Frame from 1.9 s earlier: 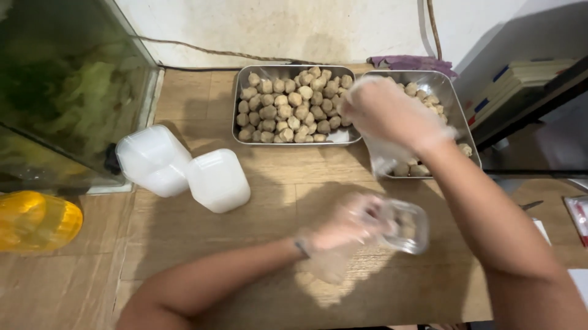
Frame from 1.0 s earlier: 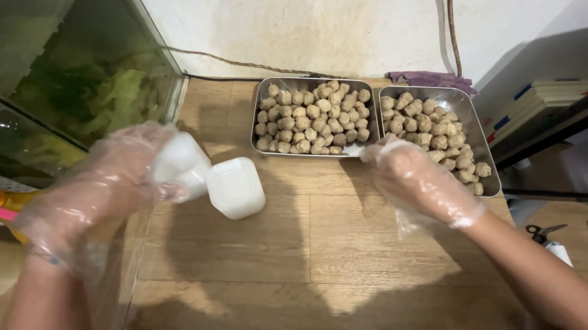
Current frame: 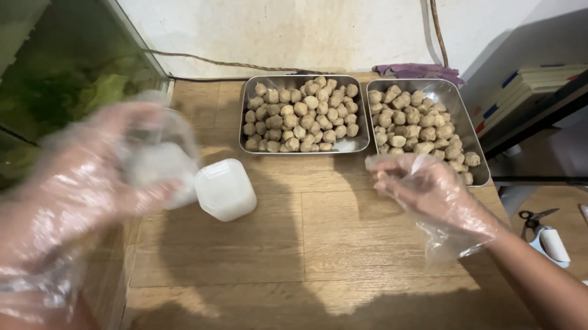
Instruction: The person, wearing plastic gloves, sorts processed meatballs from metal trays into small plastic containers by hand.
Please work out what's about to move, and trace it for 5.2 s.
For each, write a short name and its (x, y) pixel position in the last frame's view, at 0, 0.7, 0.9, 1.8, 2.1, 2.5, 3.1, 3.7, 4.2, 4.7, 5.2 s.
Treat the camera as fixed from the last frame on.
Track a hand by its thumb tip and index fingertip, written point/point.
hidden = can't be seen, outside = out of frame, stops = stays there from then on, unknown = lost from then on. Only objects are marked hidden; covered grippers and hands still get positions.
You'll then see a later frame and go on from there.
small clear plastic container: (158, 147) (345, 218) (347, 217) (345, 212) (346, 209) (338, 211) (344, 209) (345, 210) (340, 210) stops
clear plastic lid: hidden hidden hidden hidden hidden hidden hidden hidden (216, 184) (226, 186) (327, 190)
beige meatball: hidden hidden hidden (356, 206) (354, 204) (353, 204) (352, 204) (353, 206) (332, 203) (332, 203) hidden
left hand: (187, 195)/(187, 109) (353, 249)/(357, 200) (353, 249)/(349, 217) (346, 242)/(351, 196) (348, 243)/(349, 220) (340, 236)/(340, 189) (355, 245)/(339, 209) (342, 231)/(337, 205) (335, 230)/(334, 200) (222, 203)/(247, 140) (343, 219)/(328, 153)
right hand: (380, 186)/(374, 180) (364, 190)/(360, 192) (355, 137)/(357, 144) (375, 148)/(356, 156) (337, 136)/(346, 137) (343, 201)/(342, 205) (323, 140)/(331, 140) (332, 159)/(336, 155) (344, 196)/(352, 220) (371, 193)/(366, 193) (343, 236)/(332, 148)

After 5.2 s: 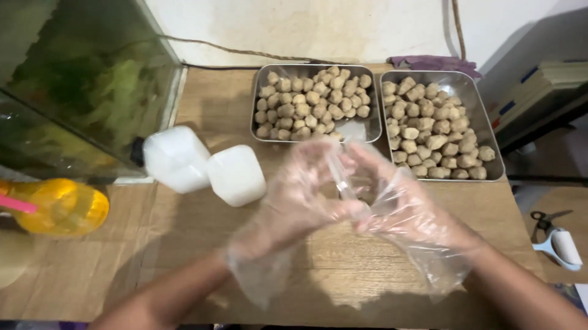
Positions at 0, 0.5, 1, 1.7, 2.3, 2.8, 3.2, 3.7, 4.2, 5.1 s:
small clear plastic container: hidden hidden hidden hidden (179, 153) (168, 150) (157, 144) (332, 214) (345, 214) (350, 207)
clear plastic lid: (340, 178) (356, 187) (349, 188) hidden hidden hidden hidden hidden hidden hidden
left hand: (355, 208)/(342, 141) (342, 201)/(349, 177) (359, 216)/(349, 186) (362, 238)/(363, 242) (190, 193)/(188, 115) (165, 186)/(175, 128) (165, 181)/(165, 128) (332, 246)/(344, 183) (345, 245)/(354, 185) (348, 240)/(348, 204)
right hand: (354, 225)/(345, 137) (378, 203)/(356, 181) (339, 192)/(341, 148) (357, 106)/(366, 129) (385, 181)/(403, 200) (383, 186)/(387, 192) (334, 132)/(340, 138) (344, 126)/(343, 129) (365, 182)/(356, 188) (353, 141)/(363, 137)

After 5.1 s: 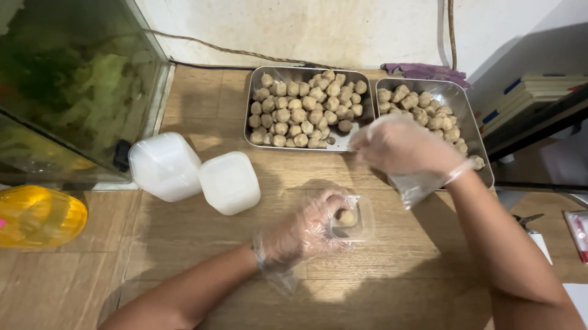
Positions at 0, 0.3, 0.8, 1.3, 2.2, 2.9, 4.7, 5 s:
small clear plastic container: (351, 218) (351, 217) (343, 201) (342, 198) (341, 198) (342, 198) (348, 200) (348, 200)
clear plastic lid: (228, 180) (228, 180) (228, 180) (228, 180) (228, 180) (228, 180) (243, 182) (353, 178)
beige meatball: (346, 217) (345, 221) (333, 211) (332, 208) (334, 210) (333, 208) (336, 211) (337, 216)
left hand: (349, 252)/(348, 214) (351, 251)/(347, 228) (352, 233)/(343, 211) (346, 229)/(337, 205) (345, 228)/(343, 206) (348, 235)/(345, 192) (240, 204)/(268, 153) (370, 212)/(357, 156)
right hand: (352, 149)/(361, 146) (343, 149)/(359, 148) (340, 143)/(349, 140) (333, 151)/(341, 153) (335, 139)/(341, 135) (329, 150)/(324, 146) (377, 181)/(378, 186) (353, 224)/(343, 141)

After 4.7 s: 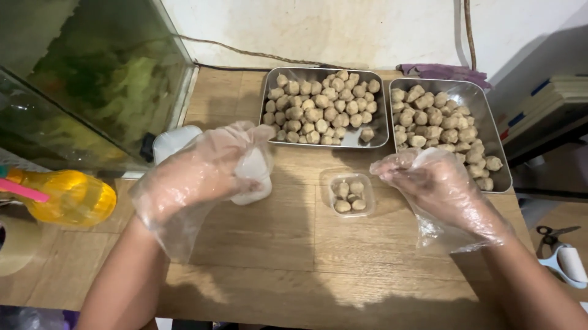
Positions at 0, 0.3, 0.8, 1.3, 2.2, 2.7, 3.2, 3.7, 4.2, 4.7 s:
small clear plastic container: (350, 195) (350, 195) (350, 209) (356, 231) (355, 252) (435, 256) hidden hidden hidden hidden
small clear plastic container: hidden hidden hidden hidden hidden hidden hidden (184, 153) (182, 152) (324, 200)
clear plastic lid: (251, 171) (356, 171) (351, 197) (355, 215) (356, 243) (437, 253) hidden hidden hidden hidden
beige meatball: (342, 206) (342, 211) (343, 219) (347, 239) hidden hidden hidden hidden hidden hidden
left hand: (244, 188)/(273, 143) (367, 202)/(355, 147) (347, 206)/(338, 187) (346, 217)/(341, 196) (349, 244)/(353, 239) (421, 261)/(422, 245) (298, 182)/(317, 159) (191, 185)/(195, 121) (178, 187)/(185, 139) (320, 239)/(329, 178)
right hand: (383, 178)/(385, 183) (354, 217)/(348, 136) (350, 207)/(349, 196) (364, 233)/(374, 236) (340, 260)/(333, 212) (381, 143)/(368, 107) (357, 126)/(352, 104) (368, 160)/(363, 129) (373, 130)/(363, 125) (350, 143)/(346, 151)

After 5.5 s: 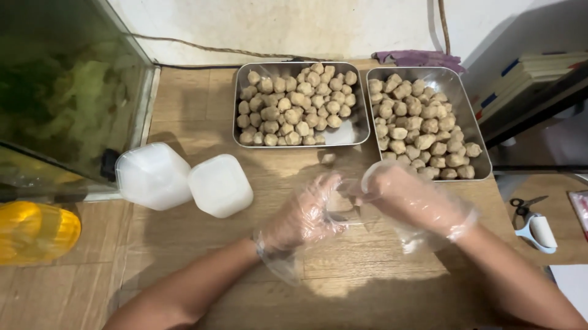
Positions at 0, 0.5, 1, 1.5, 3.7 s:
small clear plastic container: (345, 205) (348, 217) (342, 212) (350, 207) (352, 205)
beige meatball: (328, 159) (337, 181) (347, 204) hidden (344, 196)
left hand: (350, 235)/(344, 176) (350, 261)/(355, 191) (346, 232)/(351, 195) (350, 241)/(348, 205) (228, 219)/(222, 177)
right hand: (348, 201)/(330, 189) (333, 173)/(332, 170) (357, 170)/(354, 170) (335, 148)/(341, 147) (382, 196)/(358, 189)

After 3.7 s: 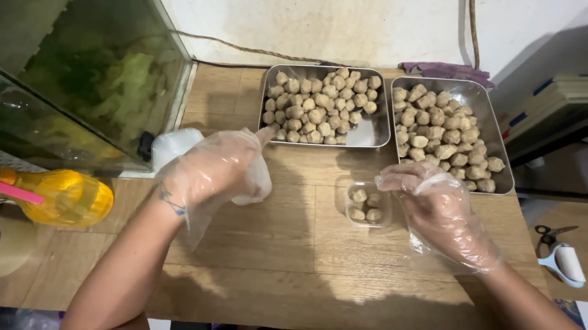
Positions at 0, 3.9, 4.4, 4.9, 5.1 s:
beige meatball: hidden hidden (357, 211) (348, 202) (351, 202)
left hand: (249, 202)/(246, 164) (339, 249)/(356, 194) (353, 248)/(364, 186) (351, 242)/(356, 199) (354, 242)/(359, 199)
right hand: (397, 198)/(374, 190) (362, 157)/(360, 144) (372, 148)/(368, 156) (372, 145)/(385, 148) (395, 198)/(404, 199)

